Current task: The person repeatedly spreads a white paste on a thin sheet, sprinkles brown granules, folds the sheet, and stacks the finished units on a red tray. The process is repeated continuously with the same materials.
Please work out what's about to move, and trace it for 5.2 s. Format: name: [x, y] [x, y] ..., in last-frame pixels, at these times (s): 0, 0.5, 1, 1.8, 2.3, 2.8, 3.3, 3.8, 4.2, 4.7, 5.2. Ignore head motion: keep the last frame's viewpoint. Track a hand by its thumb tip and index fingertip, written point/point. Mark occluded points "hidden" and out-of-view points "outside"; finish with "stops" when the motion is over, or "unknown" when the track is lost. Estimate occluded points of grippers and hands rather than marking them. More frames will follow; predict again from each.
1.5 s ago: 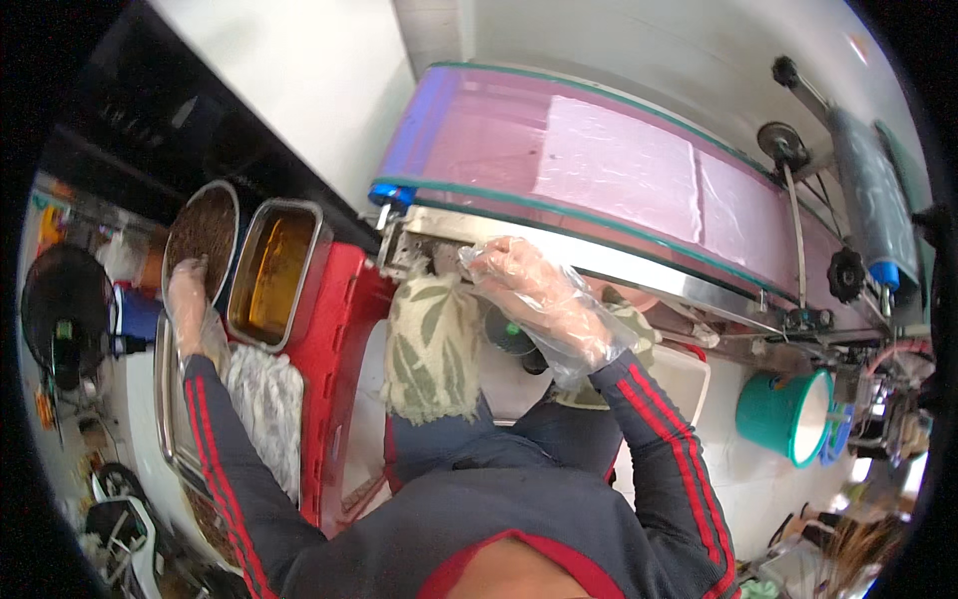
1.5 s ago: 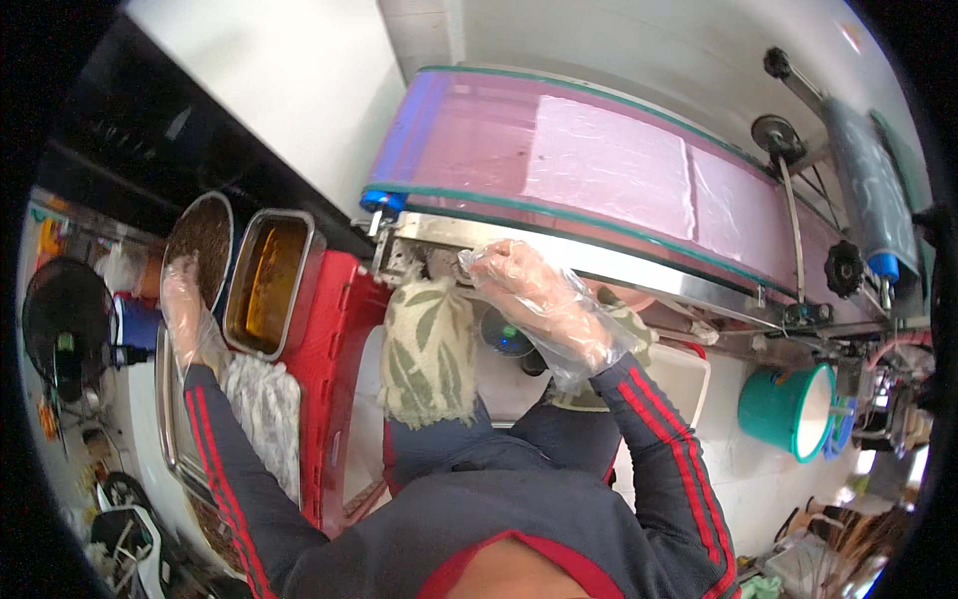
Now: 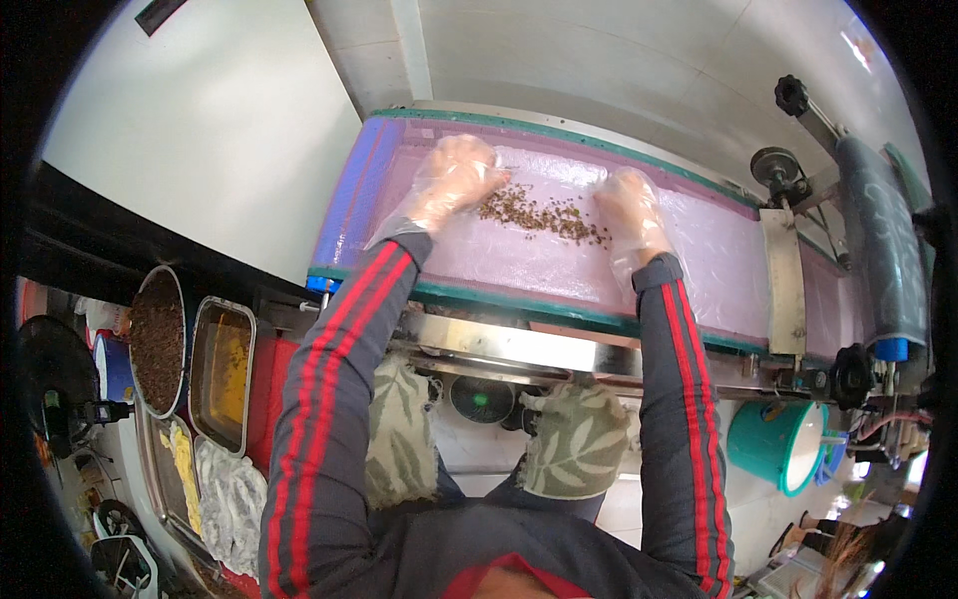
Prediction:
white rice sheet roll: [542, 222] [520, 232] [508, 269] [465, 256] [463, 261] [272, 421] [241, 535] hidden hidden hidden hidden
white rice sheet roll: [716, 262] [716, 262] [716, 262] [716, 262] [716, 262] [716, 262] [716, 262] [716, 262] [716, 262] [716, 262] [528, 221]
left hand: [501, 177]/[482, 160] [475, 218]/[467, 206] [439, 279]/[441, 267] [250, 292]/[251, 293] [430, 274]/[422, 243] [244, 436]/[244, 432] [227, 570]/[218, 547] [177, 336]/[167, 326] [370, 193]/[370, 172] [551, 159]/[554, 150] [464, 122]/[448, 122]
right hand: [598, 190]/[606, 193] [566, 225]/[573, 209] [574, 286]/[576, 277] [600, 284]/[608, 256] [522, 267]/[516, 243] [364, 355]/[336, 336] [288, 477]/[270, 476] [323, 451]/[300, 435] [443, 414]/[436, 396] [599, 313]/[598, 292] [614, 189]/[621, 189]

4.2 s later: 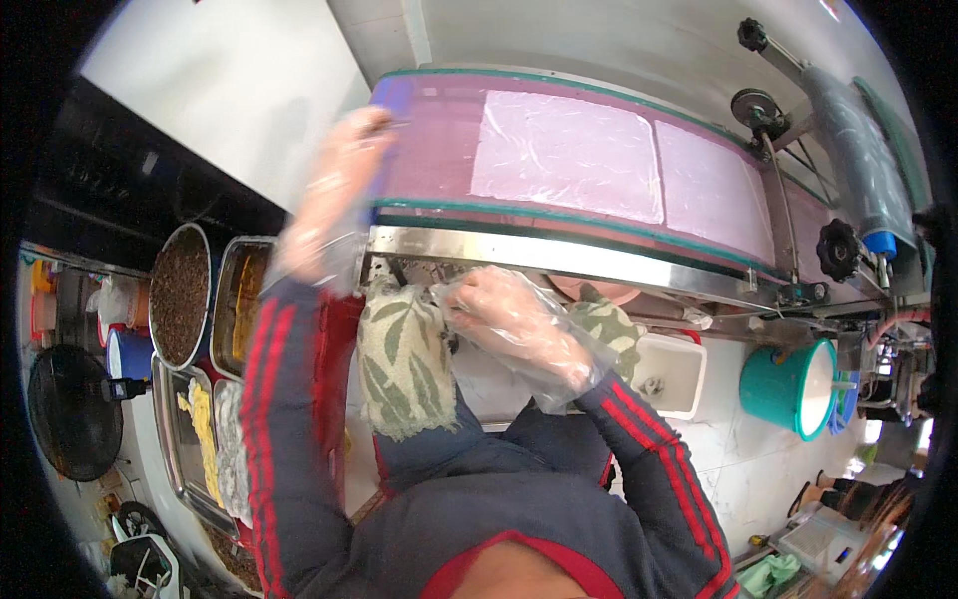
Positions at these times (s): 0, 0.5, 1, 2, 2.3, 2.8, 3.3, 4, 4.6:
white rice sheet roll: [566, 154] [566, 154] [528, 158] [504, 167] [493, 166] [466, 192] [466, 191] [425, 189] [230, 448]
left hand: [388, 130]/[386, 118] [544, 102]/[546, 96] [464, 79]/[449, 82] [468, 166]/[462, 160] [458, 182]/[451, 174] [256, 250]/[253, 252] [405, 202]/[403, 187] [357, 225]/[364, 185] [206, 491]/[198, 474]
right hand: [461, 323]/[453, 305] [597, 225]/[595, 208] [604, 131]/[611, 133] [546, 174]/[546, 170] [534, 182]/[540, 181] [579, 207]/[577, 195] [550, 202]/[553, 178] [493, 183]/[490, 169] [251, 391]/[225, 389]

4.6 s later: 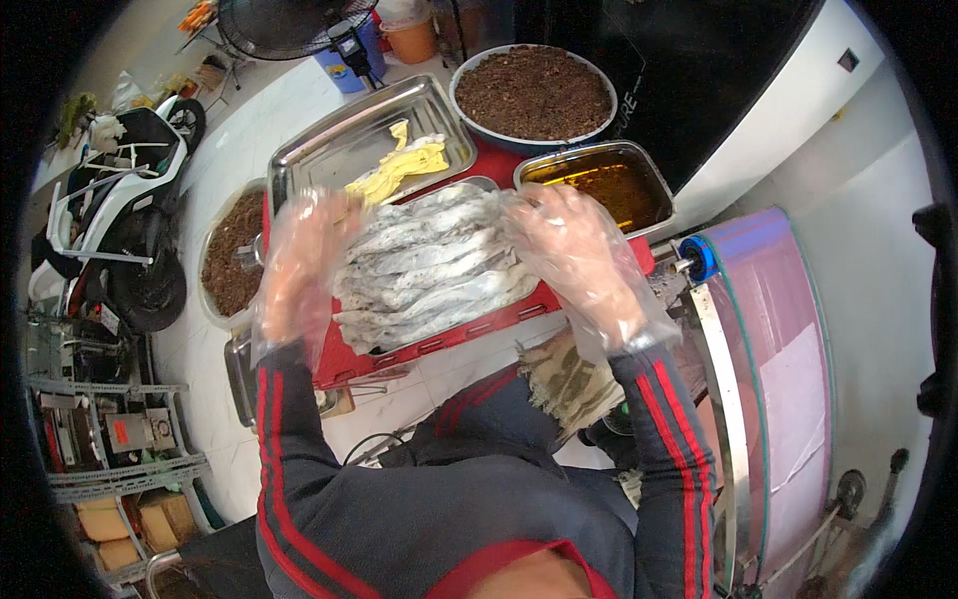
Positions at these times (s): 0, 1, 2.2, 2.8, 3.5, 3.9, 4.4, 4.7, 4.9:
white rice sheet roll: [793, 401] [793, 401] [756, 346] [765, 345] [742, 352] [745, 325] [733, 299] [727, 302] [743, 302]
left hand: [350, 213]/[358, 193] [708, 156]/[707, 149] [788, 264]/[778, 251] [783, 302]/[770, 293] [729, 317]/[729, 312] [629, 188]/[611, 181] [743, 355]/[749, 343] [707, 275]/[710, 263] [734, 280]/[732, 272]
right hand: [519, 230]/[508, 200] [691, 371]/[707, 352] [795, 379]/[796, 382] [793, 371]/[795, 373] [752, 399]/[756, 391] [763, 414]/[773, 405] [760, 388]/[774, 377] [744, 351]/[749, 335] [754, 342]/[758, 329]

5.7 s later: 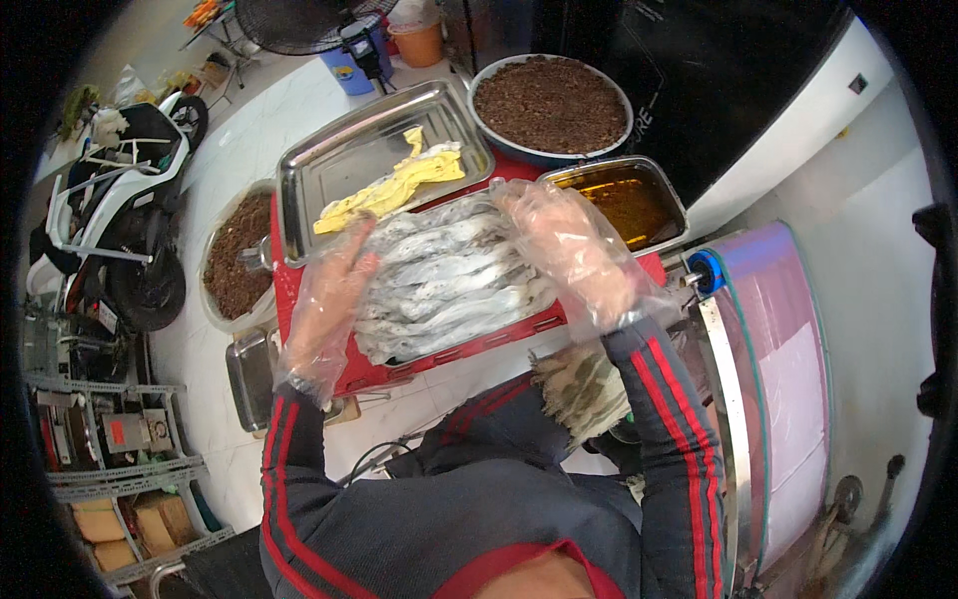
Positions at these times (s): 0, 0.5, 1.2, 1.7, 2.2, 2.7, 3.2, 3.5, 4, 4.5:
white rice sheet roll: [793, 382] [793, 382] [793, 382] [785, 343] [774, 342] [762, 342] [757, 347] [750, 318] [739, 295] [757, 303]
left hand: [379, 260]/[370, 226] [524, 120]/[518, 93] [781, 331]/[781, 318] [801, 255]/[795, 246] [788, 300]/[785, 288] [756, 315]/[755, 305] [746, 312]/[748, 303] [659, 180]/[638, 187] [754, 345]/[756, 339] [742, 294]/[740, 282]
right hand: [521, 229]/[502, 200] [624, 281]/[624, 248] [733, 398]/[750, 382] [811, 382]/[829, 375] [796, 364]/[799, 368] [767, 372]/[767, 370] [760, 394]/[766, 383] [768, 401]/[777, 393] [760, 371]/[774, 359] [767, 336]/[761, 332]

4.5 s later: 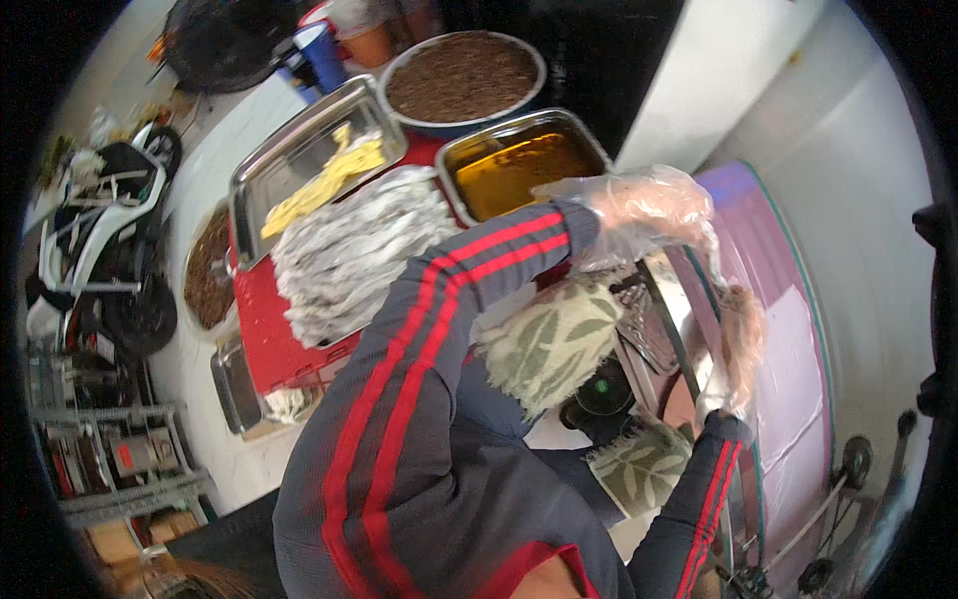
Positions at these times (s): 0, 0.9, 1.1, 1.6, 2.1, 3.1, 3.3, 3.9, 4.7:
white rice sheet roll: [789, 374] [789, 374] [789, 374] [787, 340] [751, 347] [733, 304] [723, 289] [736, 307] [293, 396]
left hand: [682, 247]/[684, 234] [589, 188]/[589, 167] [762, 253]/[758, 231] [776, 291]/[766, 276] [712, 291]/[717, 272] [695, 216]/[685, 211] [733, 375]/[741, 362] [712, 287]/[716, 296] [259, 373]/[258, 378]
right hand: [731, 294]/[725, 290] [733, 290]/[749, 268] [796, 361]/[820, 353] [790, 364]/[791, 367] [748, 378]/[759, 372] [762, 392]/[774, 380] [754, 371]/[770, 352] [747, 346]/[758, 326] [731, 324]/[741, 299]

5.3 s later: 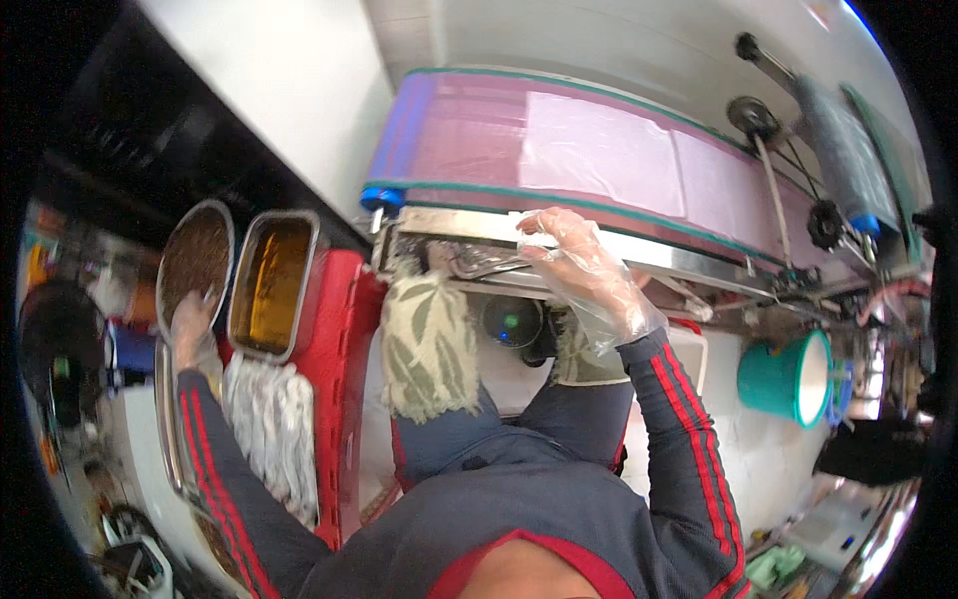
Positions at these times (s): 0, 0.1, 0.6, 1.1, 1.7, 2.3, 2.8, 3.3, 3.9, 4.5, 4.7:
white rice sheet roll: [602, 154] [602, 154] [602, 154] [602, 154] [555, 152] [537, 168] [503, 179] [495, 174] [483, 177] [263, 456] [271, 457]
left hand: [208, 300]/[194, 293] [200, 298]/[191, 290] [463, 110]/[456, 101] [560, 105]/[558, 101] [521, 119]/[507, 120] [496, 162]/[490, 157] [398, 175]/[395, 170] [310, 204]/[306, 216] [450, 187]/[440, 176] [247, 505]/[246, 484] [256, 506]/[253, 486]
right hand: [530, 252]/[527, 229] [548, 249]/[545, 226] [567, 256]/[565, 239] [620, 197]/[621, 178] [599, 133]/[605, 130] [580, 177]/[578, 167] [601, 197]/[592, 178] [608, 203]/[602, 179] [542, 181]/[535, 169] [302, 369]/[282, 378] [311, 400]/[287, 404]

